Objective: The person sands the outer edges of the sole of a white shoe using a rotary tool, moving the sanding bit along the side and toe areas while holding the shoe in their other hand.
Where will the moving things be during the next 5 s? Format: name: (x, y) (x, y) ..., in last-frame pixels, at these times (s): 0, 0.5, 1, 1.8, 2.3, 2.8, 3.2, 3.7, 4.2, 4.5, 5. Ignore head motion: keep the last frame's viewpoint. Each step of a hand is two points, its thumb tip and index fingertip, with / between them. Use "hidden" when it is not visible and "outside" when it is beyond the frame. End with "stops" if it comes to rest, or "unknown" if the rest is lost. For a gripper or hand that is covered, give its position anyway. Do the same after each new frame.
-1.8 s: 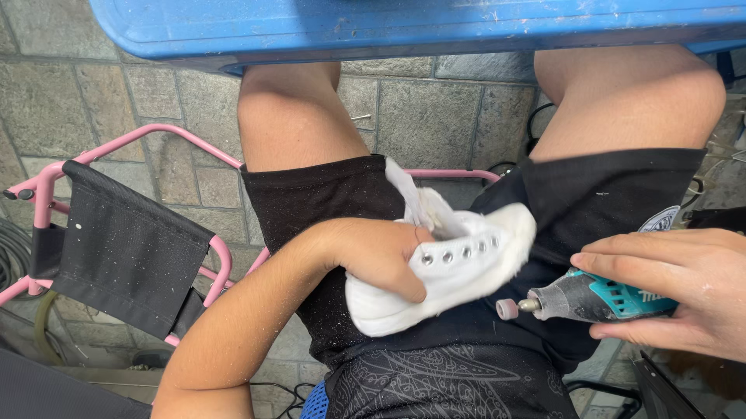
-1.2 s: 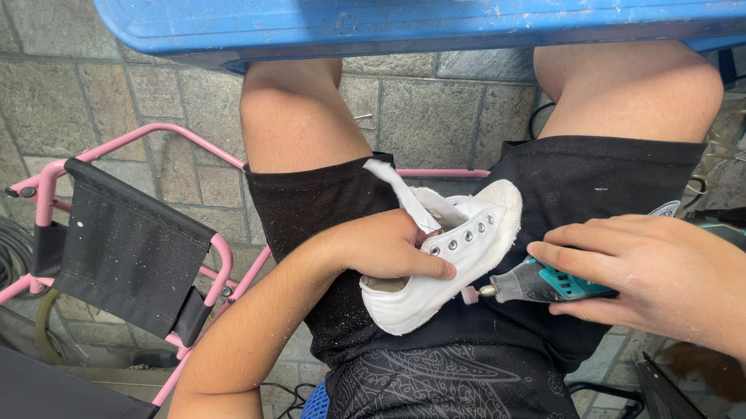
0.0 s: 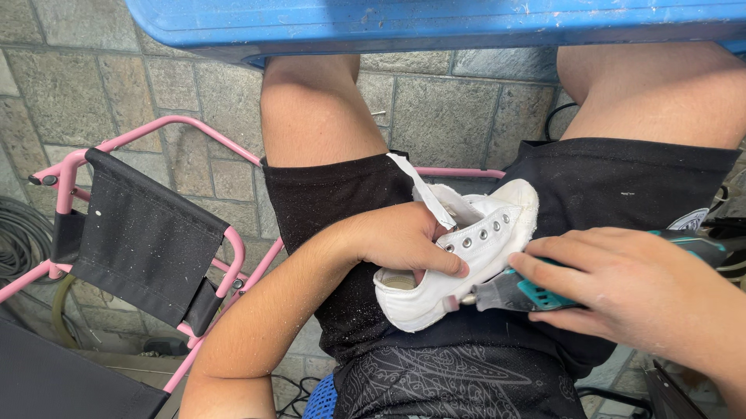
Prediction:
white canvas shoe with paper tag: (463, 256) (463, 256) (460, 255) (458, 262) (461, 263) (459, 264) (456, 262) (459, 271) (459, 263) stops
teal and black rotary tool: (557, 285) (548, 289) (546, 292) (577, 280) (586, 275) (566, 282) (587, 276) (624, 292) (602, 285) (583, 282) (579, 281)
left hand: (461, 274)/(466, 263) (459, 273)/(467, 257) (459, 272)/(468, 260) (459, 281)/(483, 253) (481, 288)/(484, 271) (461, 283)/(468, 274) (437, 277)/(440, 266) (475, 279)/(473, 254) (474, 262)/(495, 220) (476, 266)/(487, 240) (477, 263)/(478, 242)
right hand: (540, 325)/(519, 263) (533, 329)/(512, 271) (530, 335)/(505, 276) (558, 316)/(533, 249) (569, 311)/(543, 243) (553, 318)/(526, 257) (572, 313)/(547, 244) (618, 329)/(590, 251) (587, 322)/(566, 245) (573, 321)/(551, 247) (570, 317)/(545, 246)

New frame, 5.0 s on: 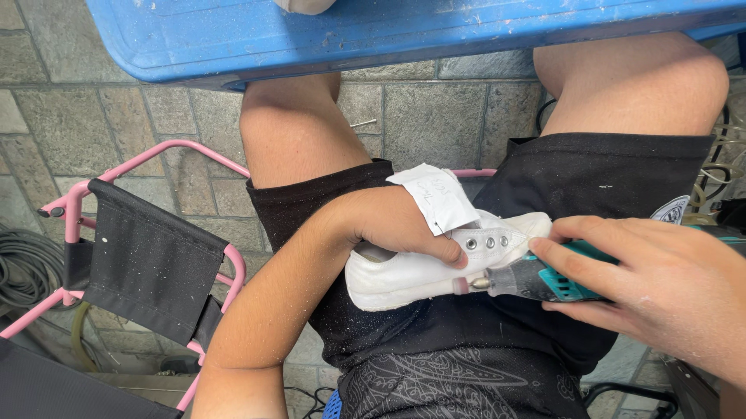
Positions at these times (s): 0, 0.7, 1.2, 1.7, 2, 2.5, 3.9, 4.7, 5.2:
white canvas shoe with paper tag: (445, 265) (447, 265) (445, 265) (455, 237) (460, 241) (461, 243) (455, 251) stops
teal and black rotary tool: (568, 276) (597, 272) (578, 275) (592, 278) (593, 266) (591, 262) (640, 278) (607, 276) (591, 274)
left hand: (463, 263)/(466, 242) (460, 265)/(462, 240) (461, 261)/(472, 241) (434, 277)/(470, 213) (439, 276)/(481, 215) (436, 278)/(460, 227) (489, 257)/(444, 248) (471, 244)/(490, 215) (473, 247)/(492, 213)
right hand: (561, 312)/(532, 243) (586, 311)/(560, 238) (572, 310)/(542, 240) (590, 315)/(562, 243) (581, 304)/(561, 232) (575, 299)/(557, 228) (625, 317)/(616, 237) (590, 314)/(575, 240) (577, 311)/(557, 238)

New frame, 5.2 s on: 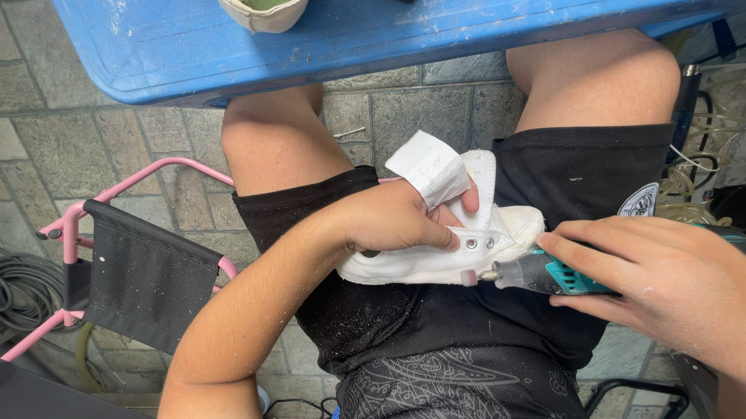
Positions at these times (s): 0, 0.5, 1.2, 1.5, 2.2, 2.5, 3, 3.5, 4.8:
teal and black rotary tool: (576, 271) (582, 267) (571, 268) (607, 261) (577, 266) (588, 263) (579, 266) (617, 263) (604, 263)
left hand: (457, 249)/(474, 215) (455, 249)/(476, 213) (457, 248)/(477, 214) (454, 248)/(474, 215) (451, 249)/(471, 217) (449, 247)/(468, 216) (453, 246)/(472, 218) (450, 247)/(476, 222) (458, 256)/(466, 230)
right hand: (565, 308)/(541, 237) (572, 303)/(556, 233) (564, 307)/(542, 236) (590, 298)/(571, 224) (570, 305)/(547, 237) (574, 299)/(560, 232) (573, 303)/(548, 232) (604, 303)/(591, 230) (589, 298)/(574, 228)

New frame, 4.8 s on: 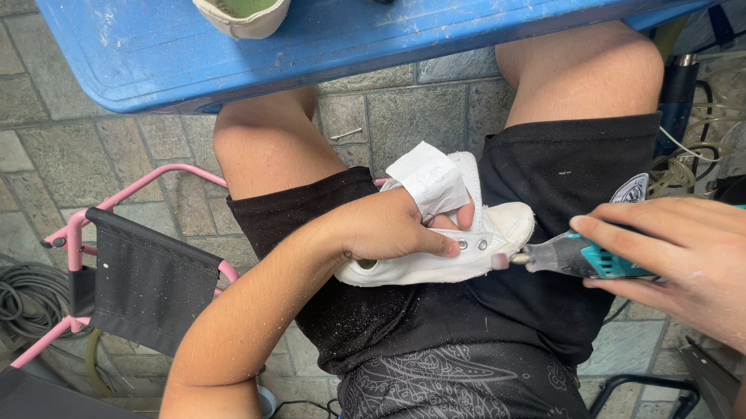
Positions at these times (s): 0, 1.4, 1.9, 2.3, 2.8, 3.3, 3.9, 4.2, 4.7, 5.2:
white canvas shoe with paper tag: (439, 255) (441, 253) (440, 255) (439, 254) (438, 257) (439, 256) (440, 256) (440, 253) (420, 201) (397, 250)
teal and black rotary tool: (605, 256) (612, 248) (599, 255) (582, 261) (580, 263) (588, 260) (604, 258) (589, 261) (582, 298) (528, 275)
left hand: (454, 255)/(461, 228) (456, 254)/(462, 228) (460, 255)/(467, 227) (462, 250)/(468, 221) (485, 253)/(491, 219) (463, 252)/(468, 224) (486, 255)/(490, 222) (477, 251)/(482, 220) (389, 246)/(385, 219) (394, 336)/(374, 232)
right hand: (592, 292)/(573, 222) (596, 285)/(580, 214) (588, 290)/(571, 221) (572, 294)/(554, 229) (570, 298)/(550, 230) (573, 294)/(556, 226) (589, 292)/(577, 223) (578, 297)/(559, 227) (574, 345)/(561, 259) (503, 326)/(492, 254)

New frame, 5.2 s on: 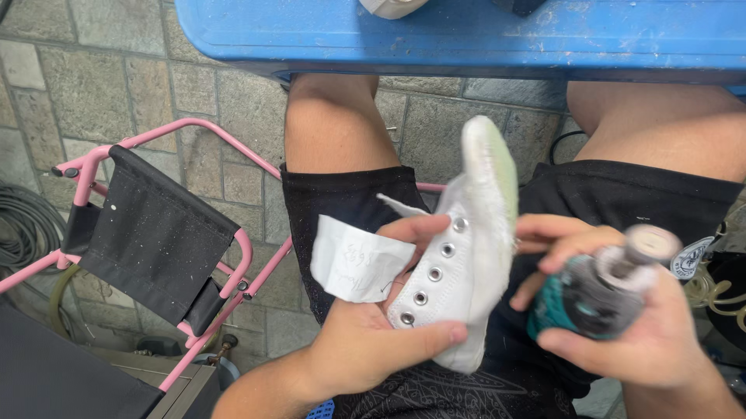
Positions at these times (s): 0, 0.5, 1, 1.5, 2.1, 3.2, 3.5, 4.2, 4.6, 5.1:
white canvas shoe with paper tag: (466, 250) (443, 247) (457, 249) (461, 242) (474, 240) (448, 238) (446, 246) stops
teal and black rotary tool: (589, 297) (544, 284) (559, 312) (564, 307) (571, 309) (581, 293) (559, 279) (555, 280) (526, 284) (527, 284)
left hand: (454, 336)/(441, 228) (432, 295)/(420, 205) (457, 297)/(427, 190) (477, 311)/(443, 222) (479, 307)/(445, 202) (428, 243)/(424, 250) (436, 237)/(442, 237) (437, 233)/(443, 234) stops
right hand: (553, 343)/(553, 270) (504, 344)/(511, 252) (509, 369)/(522, 274) (513, 356)/(523, 273) (519, 356)/(529, 278) (551, 314)/(551, 261) (529, 307)/(527, 246) (553, 314)/(527, 245) (515, 315)/(495, 254) (514, 308)/(497, 253)

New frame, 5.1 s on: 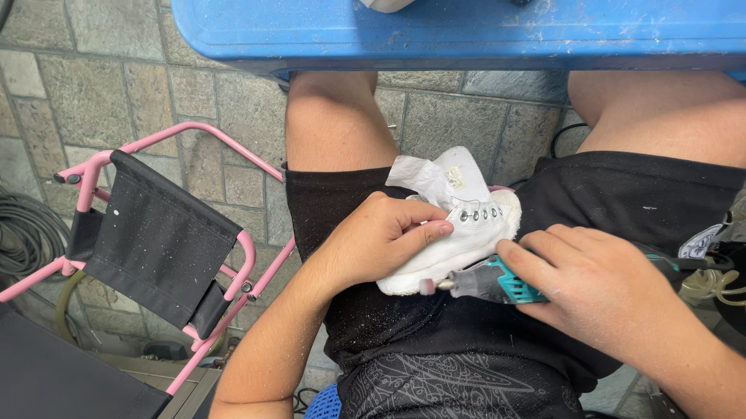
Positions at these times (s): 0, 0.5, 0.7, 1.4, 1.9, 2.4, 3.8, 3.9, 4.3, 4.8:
white canvas shoe with paper tag: (455, 241) (453, 241) (457, 241) (456, 238) (487, 222) (497, 239) (482, 249) stops
teal and black rotary tool: (534, 280) (542, 279) (527, 278) (551, 281) (615, 289) (604, 287) (582, 293) (582, 293) (575, 294) (576, 296)
left hand: (446, 229)/(452, 224) (444, 229)/(451, 224) (452, 230)/(456, 226) (444, 247)/(460, 221) (428, 301)/(451, 257) (471, 260)/(483, 249) (483, 265)/(487, 259) (483, 263)/(488, 261) (491, 257)/(495, 262) (487, 254)/(495, 257)
right hand: (520, 305)/(504, 249) (530, 301)/(513, 242) (514, 303)/(499, 247) (544, 305)/(526, 242) (594, 314)/(587, 246) (591, 316)/(583, 243) (573, 311)/(570, 248) (573, 309)/(568, 246) (577, 307)/(564, 250) (571, 308)/(565, 252)

